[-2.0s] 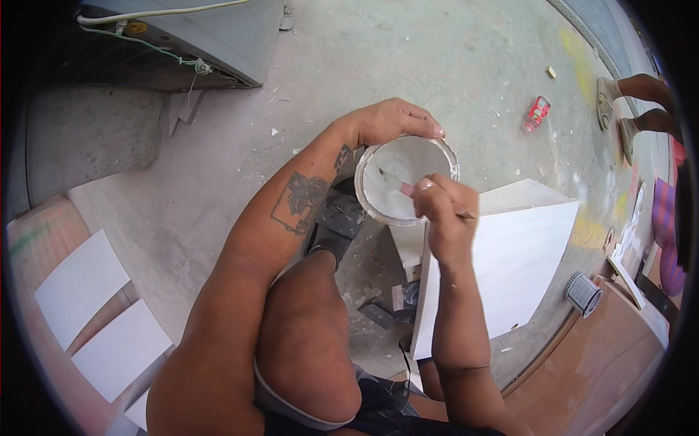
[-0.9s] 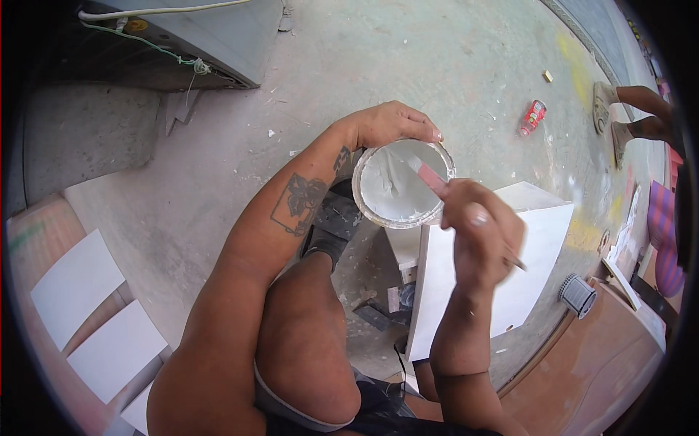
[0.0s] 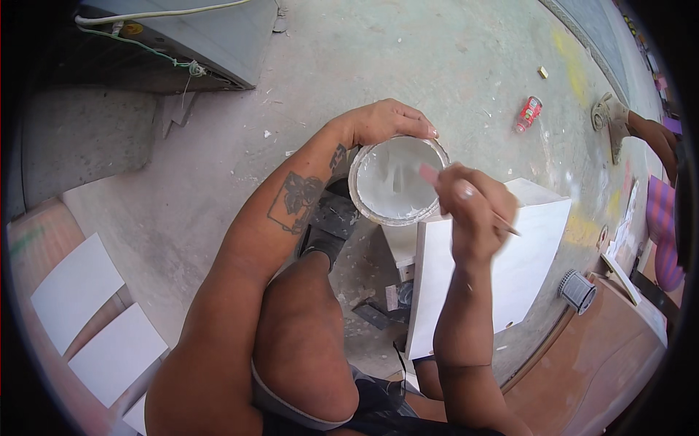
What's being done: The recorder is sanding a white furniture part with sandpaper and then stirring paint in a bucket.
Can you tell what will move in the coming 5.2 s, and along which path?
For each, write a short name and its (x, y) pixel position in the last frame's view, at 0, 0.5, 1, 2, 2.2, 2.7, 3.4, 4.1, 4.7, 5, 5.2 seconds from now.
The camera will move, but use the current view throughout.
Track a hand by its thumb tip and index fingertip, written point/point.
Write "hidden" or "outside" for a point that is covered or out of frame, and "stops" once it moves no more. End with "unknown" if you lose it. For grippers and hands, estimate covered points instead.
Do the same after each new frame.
pink wooden stirring stick: (443, 184) (416, 175) (430, 189) (411, 173) (420, 202) (438, 188) (422, 197) (406, 201) (438, 197) (424, 204) (430, 168)
right hand: (451, 183)/(443, 194) (411, 191)/(416, 200) (469, 186)/(460, 216) (425, 174)/(415, 190) (440, 191)/(428, 213) (469, 170)/(446, 194) (440, 174)/(424, 199) (419, 189)/(412, 210) (476, 179)/(457, 215) (449, 180)/(438, 214) (458, 162)/(440, 192)

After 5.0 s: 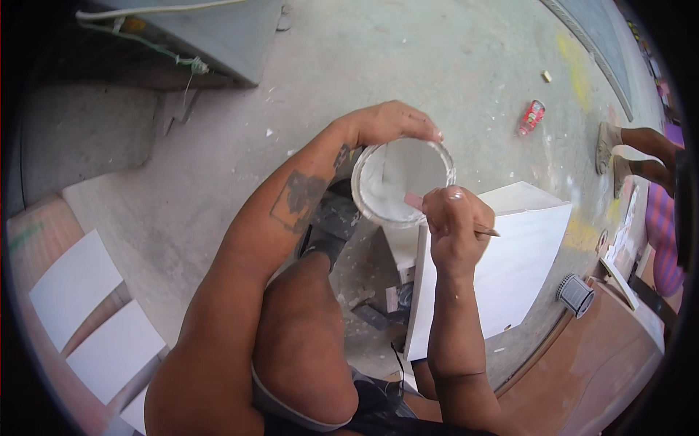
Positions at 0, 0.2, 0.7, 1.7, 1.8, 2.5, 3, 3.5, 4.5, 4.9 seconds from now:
pink wooden stirring stick: (428, 207) (435, 172) (431, 178) (439, 162) (425, 179) (391, 160) (432, 158) (410, 172) (439, 190) (444, 192)
left hand: (436, 134)/(435, 140) (440, 138)/(438, 143) (438, 130)/(436, 135) (444, 130)/(443, 135) (445, 132)/(443, 138) (424, 140)/(440, 133) (449, 144)/(455, 139) (431, 123)/(436, 129) (427, 122)/(431, 133) (431, 125)/(432, 133)
right hand: (454, 184)/(441, 218) (462, 166)/(444, 196) (432, 168)/(430, 190) (460, 155)/(447, 176) (428, 163)/(422, 181) (483, 176)/(428, 170) (495, 176)/(454, 171) (502, 189)/(443, 184) (513, 197)/(443, 195) (532, 202)/(464, 195)

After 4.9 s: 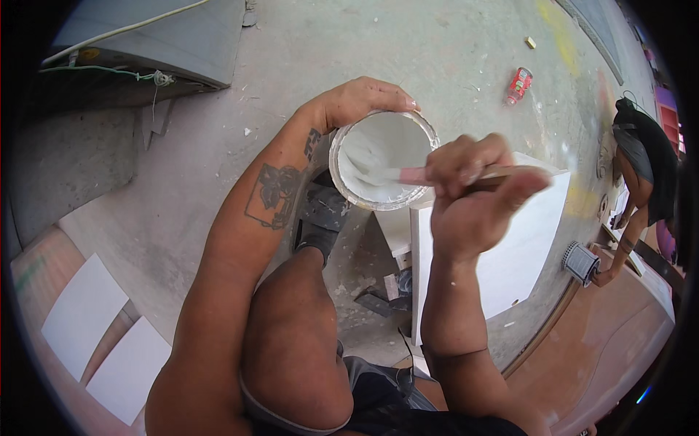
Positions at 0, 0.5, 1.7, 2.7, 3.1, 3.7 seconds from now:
pink wooden stirring stick: (428, 175) (434, 160) (421, 173) (409, 179) (416, 150) (388, 170)
left hand: (412, 104)/(414, 113) (418, 116)/(419, 122) (417, 115)/(419, 121) (421, 116)/(423, 121) (418, 118)/(422, 123) (413, 107)/(416, 113)
right hand: (526, 179)/(451, 177) (537, 207)/(456, 171) (503, 219)/(433, 189) (422, 190)/(407, 176) (515, 189)/(451, 170) (404, 160)/(394, 180)

